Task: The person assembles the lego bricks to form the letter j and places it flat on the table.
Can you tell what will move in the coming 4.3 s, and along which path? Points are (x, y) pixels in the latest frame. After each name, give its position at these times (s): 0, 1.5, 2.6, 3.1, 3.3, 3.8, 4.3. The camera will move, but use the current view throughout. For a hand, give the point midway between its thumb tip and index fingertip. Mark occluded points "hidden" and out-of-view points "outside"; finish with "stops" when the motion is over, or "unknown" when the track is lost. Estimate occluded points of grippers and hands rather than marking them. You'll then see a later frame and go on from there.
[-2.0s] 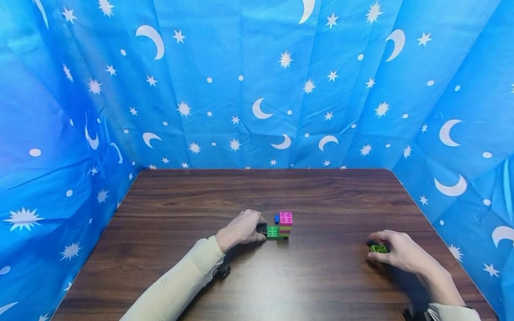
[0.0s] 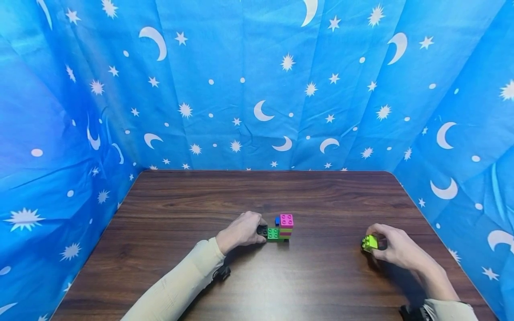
lime green square brick: (369, 243) (347, 234) (332, 224) (325, 221) (322, 218) (310, 212) (301, 212)
right hand: (372, 244) (353, 235) (337, 226) (330, 222) (327, 219) (316, 214) (307, 213)

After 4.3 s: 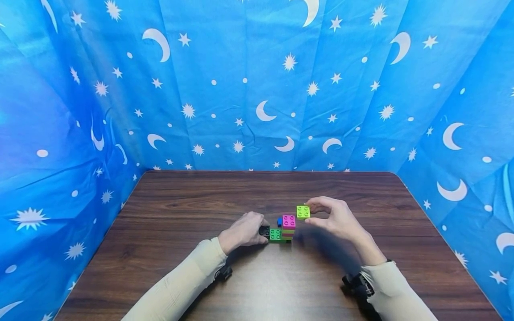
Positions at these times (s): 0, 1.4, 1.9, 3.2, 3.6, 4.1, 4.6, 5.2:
lime green square brick: (303, 212) (291, 219) stops
right hand: (309, 214) (297, 219) stops

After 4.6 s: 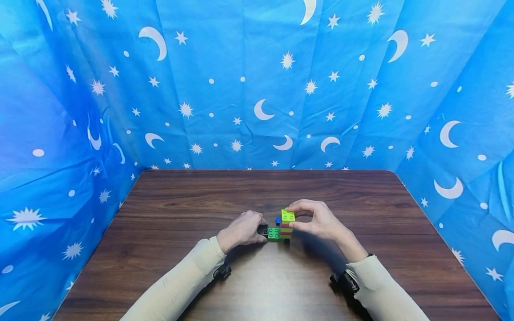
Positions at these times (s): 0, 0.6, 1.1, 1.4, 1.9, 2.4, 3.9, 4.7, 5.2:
pink, green and black brick assembly: (282, 232) (282, 232) (282, 232) (282, 232) (282, 232) (281, 232) (282, 239) (281, 244) (281, 250)
left hand: (270, 233) (270, 233) (270, 233) (270, 233) (270, 234) (269, 232) (271, 237) (268, 245) (266, 253)

